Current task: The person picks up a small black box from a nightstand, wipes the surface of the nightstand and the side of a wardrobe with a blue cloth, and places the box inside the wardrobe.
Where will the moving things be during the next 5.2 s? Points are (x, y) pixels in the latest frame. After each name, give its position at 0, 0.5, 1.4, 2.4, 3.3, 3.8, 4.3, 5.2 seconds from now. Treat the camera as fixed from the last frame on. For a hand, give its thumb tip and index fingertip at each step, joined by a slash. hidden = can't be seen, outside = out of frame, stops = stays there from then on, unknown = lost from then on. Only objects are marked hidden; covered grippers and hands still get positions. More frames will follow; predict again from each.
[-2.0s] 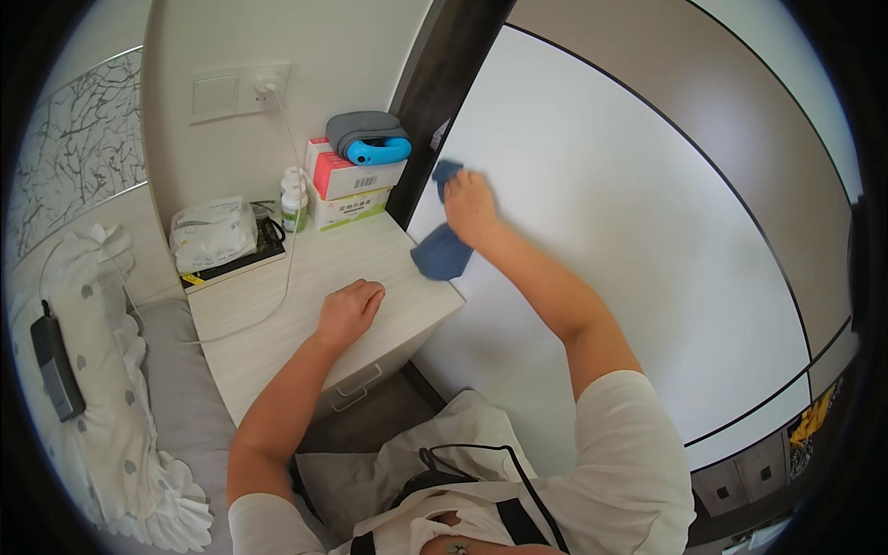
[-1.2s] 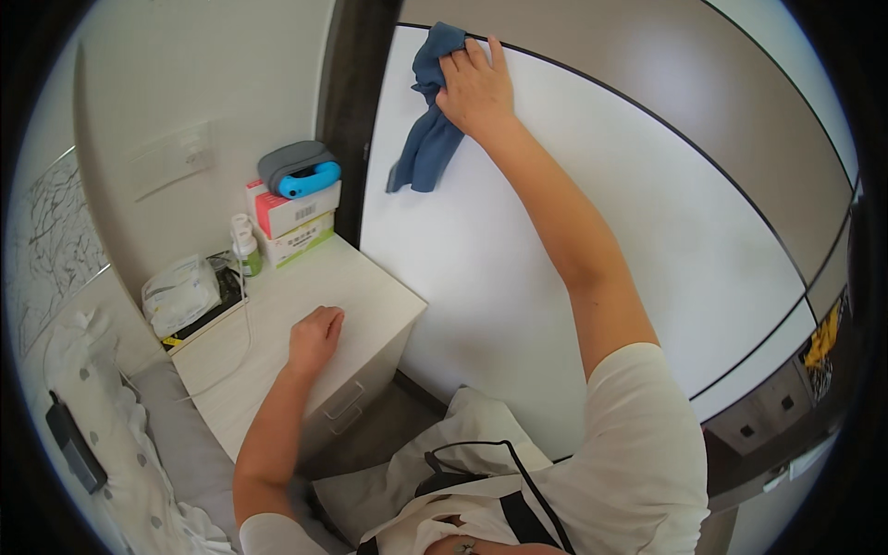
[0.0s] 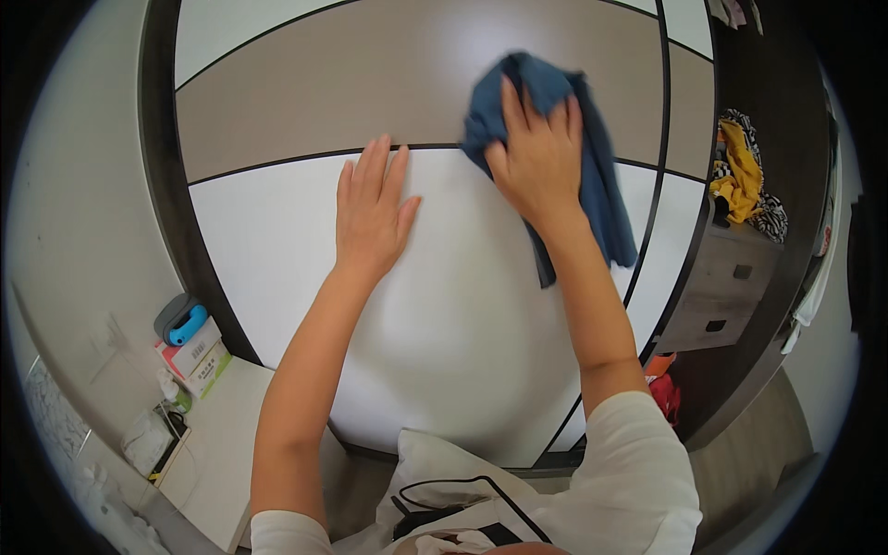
blue cloth: (544, 139) (510, 202) (628, 175) (591, 350) (425, 343) (379, 380) (363, 410) (422, 455)
left hand: (406, 202)/(401, 156) (403, 211)/(388, 169) (433, 230)/(421, 183) (398, 296)/(403, 262) (327, 363)/(327, 338) (286, 396)/(280, 377) (298, 407)/(301, 389) (358, 476)/(346, 460)
right hand: (502, 139)/(513, 82) (480, 214)/(480, 154) (620, 166)/(644, 124) (572, 354)/(598, 327) (418, 370)/(390, 337) (359, 389)/(364, 391) (341, 414)/(342, 413) (399, 464)/(389, 457)

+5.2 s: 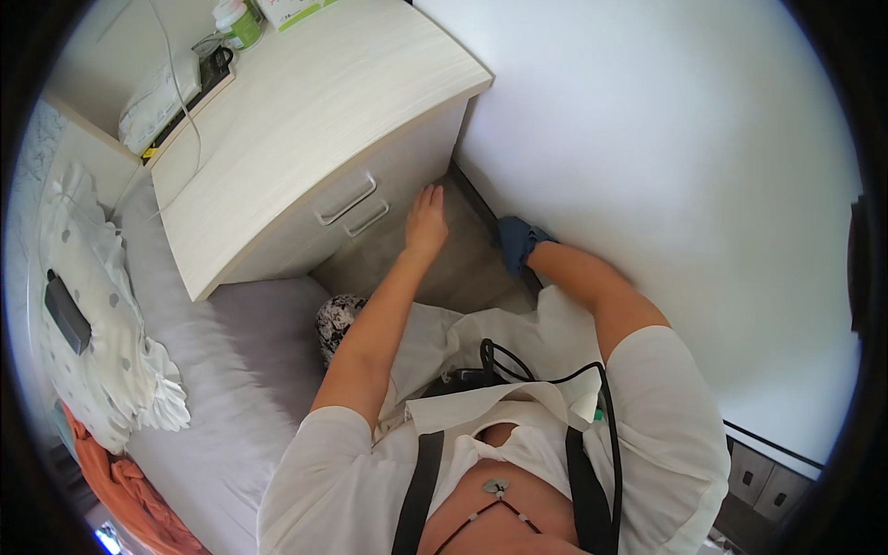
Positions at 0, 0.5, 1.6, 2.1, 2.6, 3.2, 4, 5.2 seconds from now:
blue cloth: (519, 241) (571, 240) (730, 298) (690, 354) (709, 382) (728, 388) (719, 392) (799, 412)
left hand: (436, 213)/(438, 186) (477, 167)/(487, 143) (559, 164)/(569, 111) (603, 228)/(655, 227) (619, 243)/(664, 244) (607, 245)/(660, 243) (608, 247)/(663, 247) (608, 242)/(664, 250)
right hand: (489, 230)/(484, 213) (534, 222)/(518, 200) (723, 282)/(754, 253) (682, 344)/(710, 330) (711, 373)/(749, 379) (737, 366)/(769, 386) (718, 376)/(751, 390) unknown

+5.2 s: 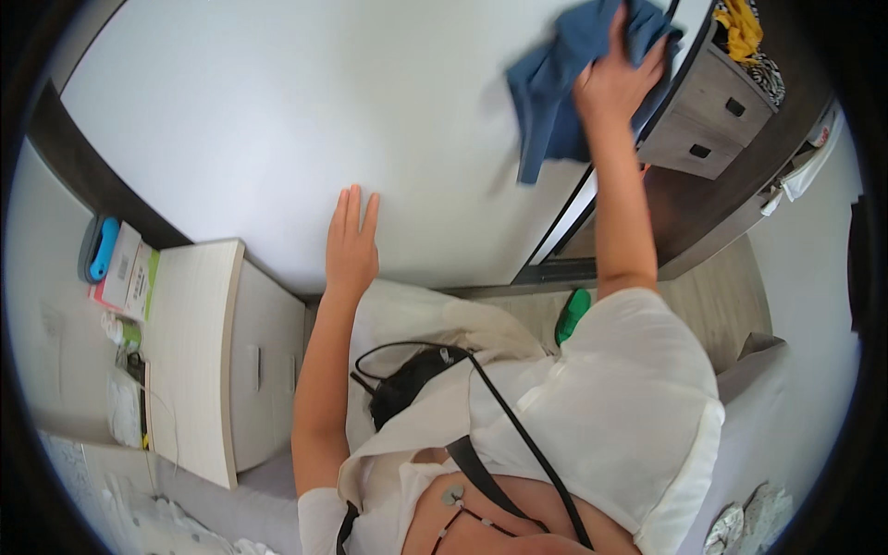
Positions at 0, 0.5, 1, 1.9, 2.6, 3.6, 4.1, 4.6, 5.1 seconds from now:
blue cloth: (580, 80) (507, 216) (324, 190) (349, 206) (422, 236) (367, 217) (371, 216) (381, 208) (372, 165)
left hand: (360, 230)/(378, 193) (332, 235)/(334, 205) (310, 244)/(294, 222) (318, 249)/(292, 213) (318, 257)/(290, 218) (332, 253)/(304, 216) stops
right hand: (592, 53)/(624, 11) (489, 220)/(489, 193) (325, 207)/(294, 189) (356, 215)/(317, 200) (437, 248)/(399, 231) (377, 227)/(344, 204) (383, 225)/(352, 201) (382, 216)/(359, 190) (365, 179)/(362, 151)

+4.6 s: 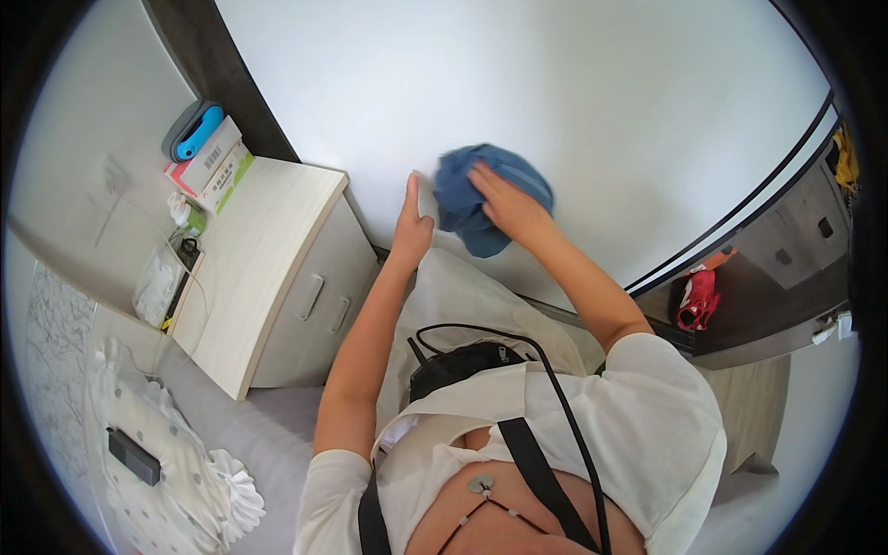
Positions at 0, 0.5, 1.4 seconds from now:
blue cloth: (488, 196) (498, 154) (601, 294)
left hand: (422, 222)/(411, 175) (428, 223)/(414, 175) (468, 234)/(446, 192)
right hand: (486, 203)/(474, 172) (487, 164)/(494, 137) (593, 298)/(599, 284)

